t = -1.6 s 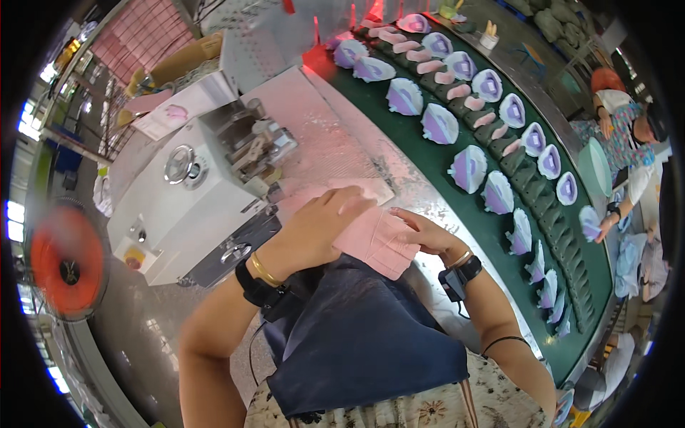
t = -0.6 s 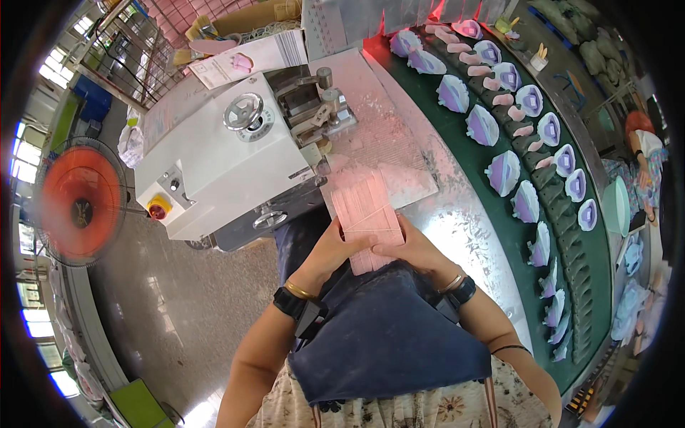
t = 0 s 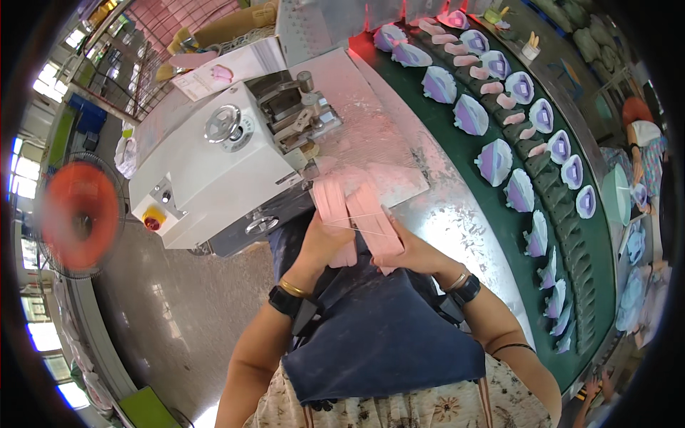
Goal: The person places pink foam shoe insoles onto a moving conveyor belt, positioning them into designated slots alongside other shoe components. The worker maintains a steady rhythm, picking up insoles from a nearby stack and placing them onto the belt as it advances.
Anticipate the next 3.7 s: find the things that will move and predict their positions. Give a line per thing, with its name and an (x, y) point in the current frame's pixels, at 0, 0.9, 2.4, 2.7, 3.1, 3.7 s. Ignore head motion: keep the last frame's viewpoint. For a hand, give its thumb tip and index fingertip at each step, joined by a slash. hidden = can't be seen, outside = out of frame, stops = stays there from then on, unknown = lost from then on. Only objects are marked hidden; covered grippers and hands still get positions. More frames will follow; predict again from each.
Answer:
stack of pink foam insoles: (375, 225) (451, 243) (325, 250) (328, 274) (333, 285) (322, 268)
smaller stack of pink foam insoles: (334, 219) (402, 160) (437, 206) stops
pink foam insole: hidden hidden (353, 238) (356, 165) (413, 138) (474, 113)
left hand: (357, 233)/(350, 204) (411, 180)/(401, 150) (331, 228)/(338, 225) (331, 262)/(342, 256) (334, 280)/(343, 271) (318, 260)/(329, 260)
right hand: (378, 260)/(381, 215) (459, 275)/(446, 240) (357, 247)/(363, 221) (357, 163)/(360, 152) (365, 125)/(373, 106) (458, 118)/(462, 120)

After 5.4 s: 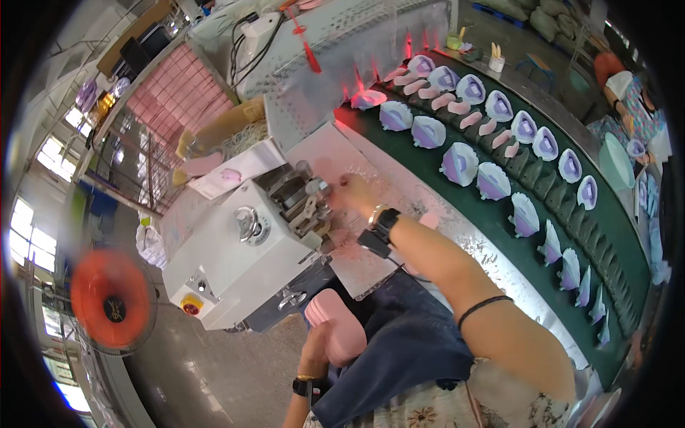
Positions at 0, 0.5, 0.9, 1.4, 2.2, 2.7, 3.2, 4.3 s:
stack of pink foam insoles: (336, 325) (364, 322) (361, 320) (358, 325) (347, 328) (369, 320) (356, 315) (350, 331)
pink foam insole: (336, 199) (522, 163) (532, 157) stops
pink foam insole: hidden hidden hidden (367, 236) (367, 154) (550, 175) (546, 166) (546, 166)
left hand: (325, 324)/(332, 317) (354, 316)/(363, 314) (353, 314)/(361, 311) (355, 317)/(366, 308) (341, 323)/(349, 318) (365, 311)/(374, 307) (353, 304)/(360, 300) (343, 327)/(350, 318)
right hand: (335, 186)/(339, 185) (504, 171)/(504, 173) (462, 179)/(460, 172) (364, 224)/(367, 220) (364, 166)/(364, 168) (533, 183)/(538, 181) (380, 298)/(381, 295) (385, 168)/(388, 165)

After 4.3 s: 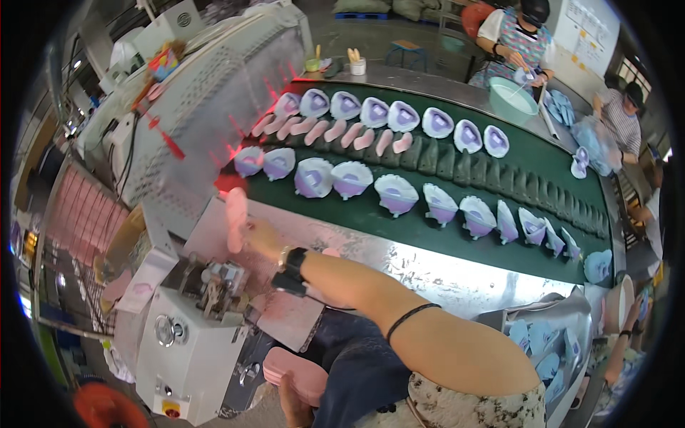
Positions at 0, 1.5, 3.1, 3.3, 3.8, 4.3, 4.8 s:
stack of pink foam insoles: (296, 374) (308, 381) (299, 375) (306, 381) (309, 382) (313, 374) (321, 373)
pink foam insole: (236, 219) (413, 147) stops
pink foam insole: hidden (244, 273) (431, 149) stops
pink foam insole: hidden hidden (280, 334) (260, 291) (249, 281) (401, 164) (448, 157)
left hand: (287, 374)/(291, 364) (301, 381)/(308, 368) (291, 368)/(295, 357) (296, 378)/(303, 364) (299, 385)/(305, 378) (305, 374)/(311, 362) (315, 369)/(321, 358)
right hand: (251, 230)/(253, 225) (255, 262)/(258, 247) (299, 326)/(296, 319) (270, 278)/(269, 269) (254, 265)/(259, 258) (389, 181)/(389, 180) (363, 230)/(362, 225)

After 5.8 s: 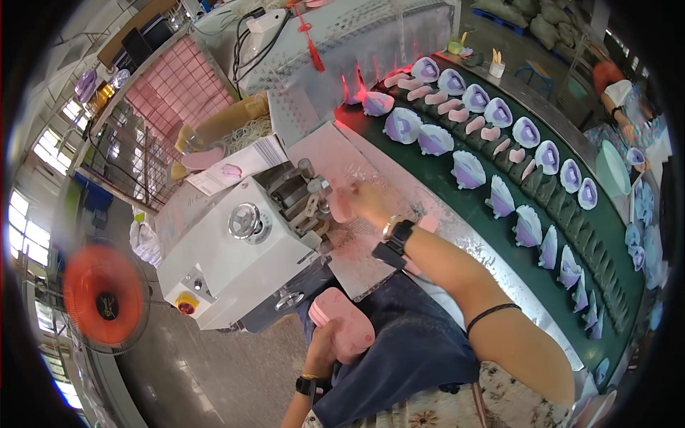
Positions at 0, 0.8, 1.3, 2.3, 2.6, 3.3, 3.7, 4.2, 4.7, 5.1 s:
stack of pink foam insoles: (342, 323) (362, 312) (348, 310) (345, 333) (357, 328) (371, 319) (357, 339) (362, 345) (358, 332) (371, 329)
pink foam insole: (341, 202) (552, 183) (543, 178) stops
pink foam insole: hidden hidden hidden (350, 191) (477, 166) (553, 188) stops
pink foam insole: hidden hidden hidden hidden hidden hidden (367, 234) (363, 211) (476, 173) (567, 202)
left hand: (337, 321)/(342, 312) (357, 308)/(364, 297) (348, 297)/(354, 295) (340, 331)/(344, 319) (355, 326)/(362, 317) (367, 320)/(373, 314) (352, 334)/(365, 326) (358, 345)/(367, 339) (357, 329)/(361, 318) (370, 326)/(376, 315)
right hand: (347, 189)/(354, 186) (538, 190)/(539, 188) (373, 292)/(371, 285) (352, 174)/(358, 177) (474, 173)/(473, 178) (417, 273)/(420, 273) (370, 229)/(375, 227) (370, 197)/(375, 188) (467, 182)/(467, 183) (555, 210)/(558, 205)

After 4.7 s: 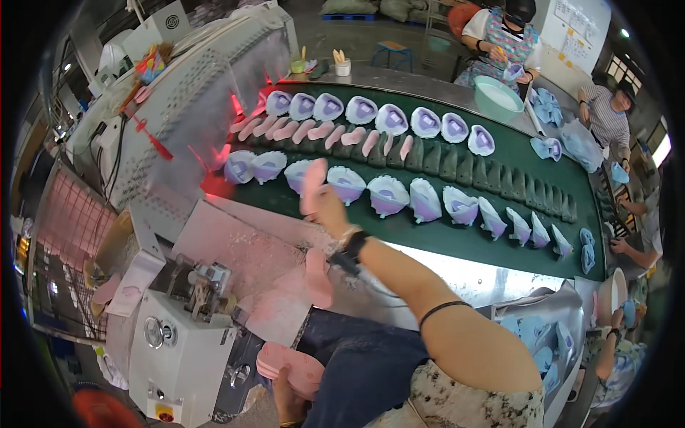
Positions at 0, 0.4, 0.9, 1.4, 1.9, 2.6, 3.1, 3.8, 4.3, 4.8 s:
stack of pink foam insoles: (291, 369) (299, 362) (283, 359) (289, 375) (289, 380) (299, 366) (295, 372) (298, 381) (297, 377) (308, 367)
pink foam insole: (312, 186) (433, 151) (425, 151) stops
pink foam insole: hidden hidden hidden (232, 271) (228, 263) (450, 156) (442, 155) stops
pink foam insole: hidden hidden hidden hidden hidden hidden (296, 345) (243, 274) (316, 196) (460, 159)
left hand: (287, 368)/(289, 356) (295, 360)/(298, 348) (279, 351)/(284, 342) (277, 370)/(289, 357) (277, 377)/(287, 368) (292, 364)/(298, 353) (292, 365)/(297, 359) (290, 377)/(299, 366) (288, 373)/(299, 366) (301, 364)/(306, 354)
right hand: (315, 195)/(317, 196) (427, 164)/(428, 158) (287, 338)/(286, 332) (244, 265)/(244, 253) (228, 246)/(235, 243) (438, 170)/(442, 162) (295, 335)/(300, 328) (249, 257)/(250, 248) (314, 209)/(315, 209) (440, 175)/(440, 170)

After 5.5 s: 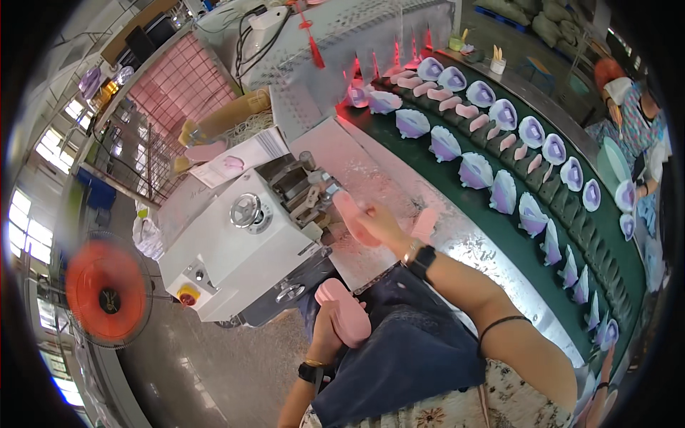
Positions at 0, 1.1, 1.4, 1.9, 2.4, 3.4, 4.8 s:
stack of pink foam insoles: (344, 311) (354, 313) (357, 310) (361, 306) (344, 325) (359, 315) (347, 330)
pink foam insole: (355, 217) (524, 171) (554, 193) (555, 186) stops
pink foam insole: hidden hidden hidden hidden (353, 205) (546, 200) (567, 205)
left hand: (336, 304)/(350, 296) (350, 304)/(360, 300) (355, 307)/(362, 298) (357, 302)/(363, 299) (338, 318)/(351, 311) (351, 304)/(363, 301) (339, 316)/(357, 315)
right hand: (357, 215)/(362, 209) (504, 184)/(509, 183) (550, 205)/(552, 202) (390, 288)/(393, 281) (358, 200)/(362, 191) (536, 209)/(541, 209) (379, 194)/(385, 183)

